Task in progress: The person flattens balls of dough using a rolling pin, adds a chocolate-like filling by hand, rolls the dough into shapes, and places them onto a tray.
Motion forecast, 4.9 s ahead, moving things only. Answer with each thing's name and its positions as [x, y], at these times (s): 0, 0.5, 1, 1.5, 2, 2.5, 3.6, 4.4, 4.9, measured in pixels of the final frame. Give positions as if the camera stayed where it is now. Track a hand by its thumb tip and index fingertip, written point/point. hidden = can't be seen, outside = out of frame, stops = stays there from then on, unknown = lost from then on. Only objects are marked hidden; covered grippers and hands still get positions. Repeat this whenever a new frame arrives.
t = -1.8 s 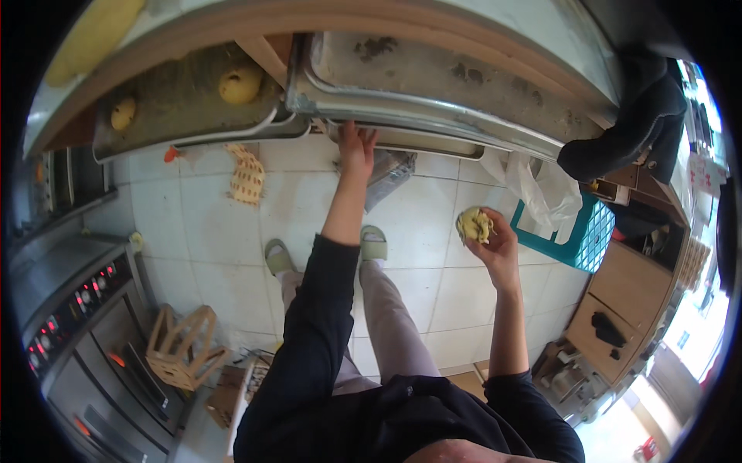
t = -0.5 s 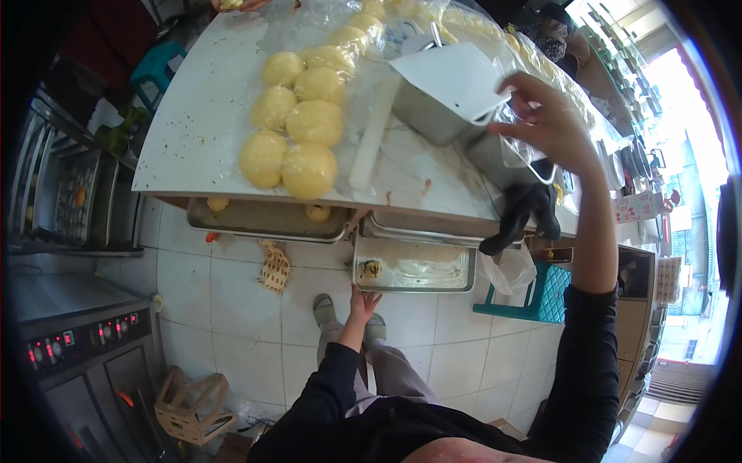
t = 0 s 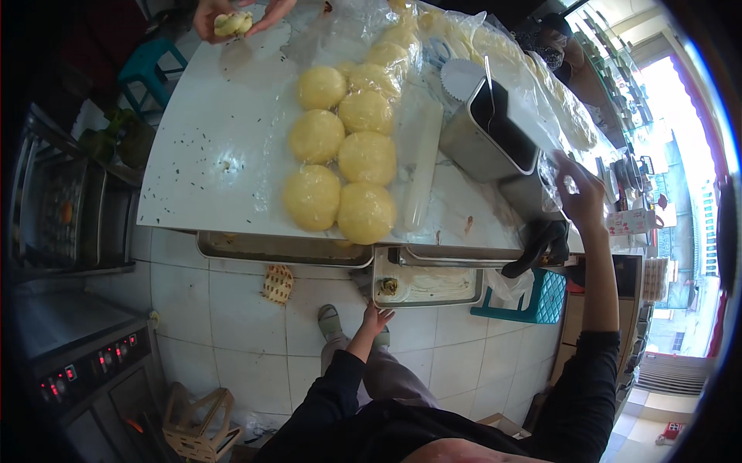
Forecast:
flat white plastic cover: [531, 125] hidden hidden hidden hidden [553, 162] stops
shaped dough bun with chocolate sprinkles: [233, 23] [233, 23] [233, 23] [233, 23] [233, 23] [233, 23] [233, 23] [455, 309] [465, 284]
left hand: [369, 294]/[381, 294] [371, 297]/[380, 297] [372, 297]/[382, 297] [388, 287]/[386, 278] [383, 290]/[382, 281] [390, 298]/[388, 283] [224, 332]/[214, 316] [296, 354]/[288, 343] [337, 342]/[328, 329]
right hand: [558, 177]/[555, 154] [504, 138]/[494, 121] [530, 116]/[522, 109] [401, 289]/[398, 284] [391, 284]/[387, 279] [449, 300]/[444, 296] [269, 179]/[228, 135] [455, 317]/[441, 300] [453, 298]/[463, 277]

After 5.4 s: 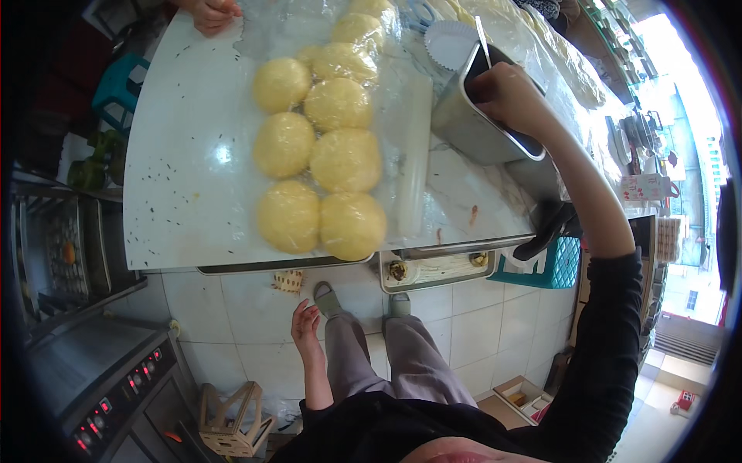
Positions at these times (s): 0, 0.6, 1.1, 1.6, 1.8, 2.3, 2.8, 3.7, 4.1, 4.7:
left hand: [309, 311]/[305, 299] [294, 321]/[290, 308] [384, 341]/[382, 332] [380, 337]/[377, 325] [354, 334]/[354, 321] [305, 298]/[308, 278] [560, 288]/[565, 264] unknown
right hand: [479, 101]/[472, 83] [586, 215]/[581, 208] [477, 258]/[476, 254] [477, 259]/[476, 253] [500, 269]/[495, 268] [432, 72]/[431, 72] [627, 279]/[623, 265] [608, 358]/[606, 358] [656, 304]/[655, 302] [661, 295]/[662, 294]

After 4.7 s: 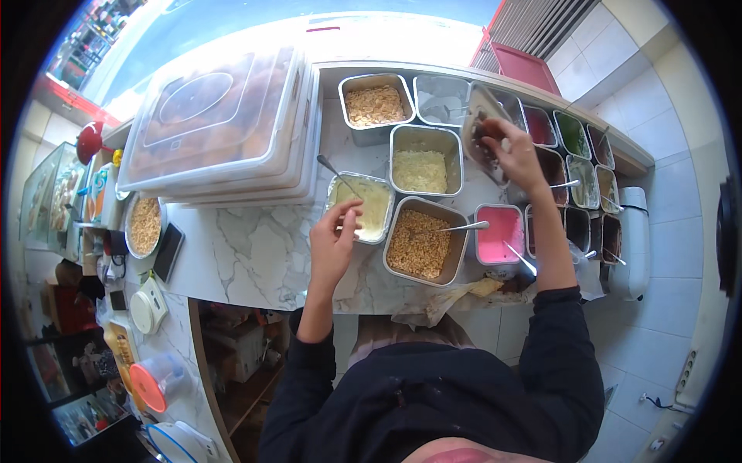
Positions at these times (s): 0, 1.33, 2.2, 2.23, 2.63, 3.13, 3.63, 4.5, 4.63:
metal container of grated cheese: [425, 161] [339, 454] outside outside outside outside outside outside outside
left hand: [353, 211]/[356, 200] outside outside outside outside outside outside outside outside
right hand: [484, 139]/[483, 124] [419, 153]/[417, 148] outside outside outside outside outside stops

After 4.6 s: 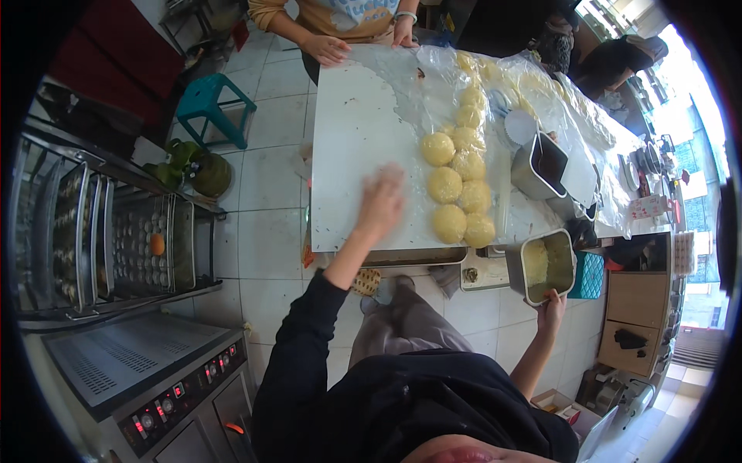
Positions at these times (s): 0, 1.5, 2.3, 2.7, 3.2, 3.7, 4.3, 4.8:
metal container of grated cheese: [543, 267] [626, 201] [619, 183] stops
yellow dough ball: hidden [609, 142] [609, 142] [611, 150] [613, 159] [615, 168] [421, 168] [355, 182]
left hand: [400, 195]/[401, 171] [396, 132]/[393, 122] [374, 156]/[371, 144] [345, 159]/[341, 145] [263, 201]/[257, 184] [242, 194]/[240, 179] [358, 240]/[358, 211] [318, 204]/[317, 189]
right hand: [548, 289]/[557, 276] [628, 214]/[627, 212] [594, 129]/[596, 145] [603, 135]/[600, 132] [597, 142]/[604, 142] [614, 165]/[612, 162] [422, 190]/[418, 161] [385, 194]/[394, 159]

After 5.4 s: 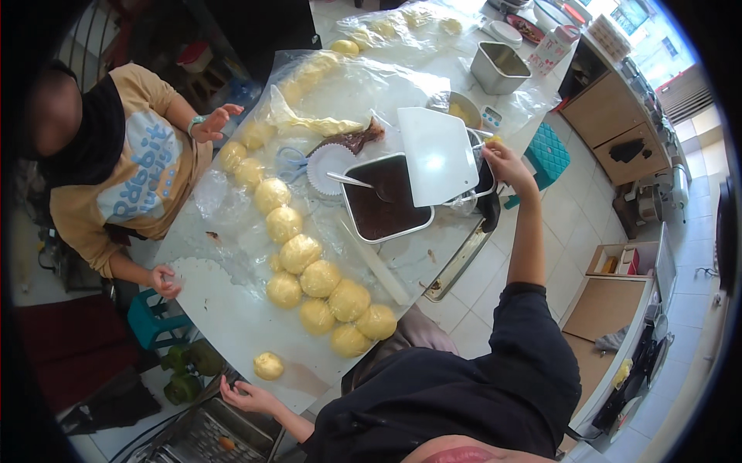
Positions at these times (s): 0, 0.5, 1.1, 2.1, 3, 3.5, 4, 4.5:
yellow dough ball: [268, 366] [268, 366] [268, 366] [268, 366] [274, 356] [264, 371] [230, 341] [229, 346]
white rolling pin: [378, 269] [378, 269] [378, 269] [268, 316] [328, 377] [248, 416] [225, 362] [238, 301]
left hand: [235, 383]/[223, 376] [247, 374]/[238, 364] [244, 402]/[234, 395] [232, 314]/[231, 318] [321, 394]/[309, 390] [261, 426]/[251, 427] [231, 380]/[220, 379] [204, 305]/[189, 296]
right hand: [489, 145]/[490, 147] [490, 180]/[491, 172] [406, 277]/[406, 257] [245, 312]/[264, 302] [269, 332]/[251, 315] [250, 343]/[245, 338] [274, 354]/[249, 342] [216, 280]/[210, 260]

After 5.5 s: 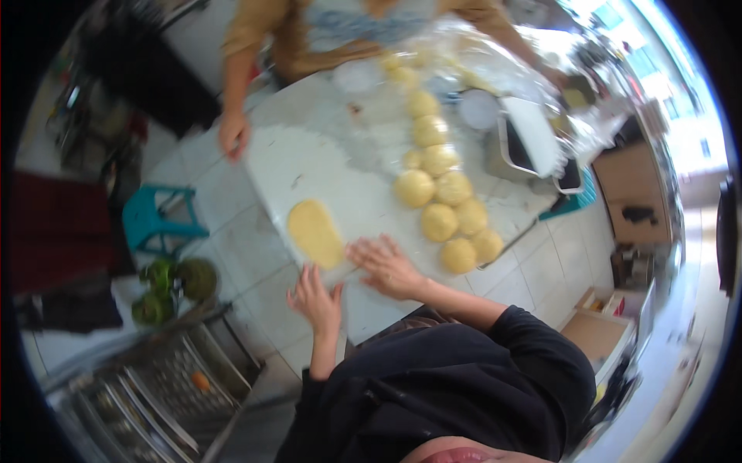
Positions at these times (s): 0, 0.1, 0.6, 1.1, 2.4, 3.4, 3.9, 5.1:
yellow dough ball: hidden hidden [551, 54] [551, 54] [410, 286] [368, 297] [368, 297] [379, 298]
white rolling pin: [343, 273] [355, 270] [260, 363] hidden [263, 326] [364, 285] [336, 253] [322, 290]
left hand: [336, 277]/[312, 263] [331, 293]/[314, 284] [297, 343]/[287, 352] [317, 370]/[310, 379] [291, 345]/[278, 344] [348, 290]/[318, 276] [293, 239]/[277, 232] [326, 323]/[312, 313]
right hand: [368, 272]/[356, 243] [402, 262]/[392, 227] [577, 69]/[573, 70] [554, 60]/[552, 54] [424, 293]/[398, 268] [375, 274]/[367, 240] [327, 212]/[324, 182] [401, 317]/[389, 292]

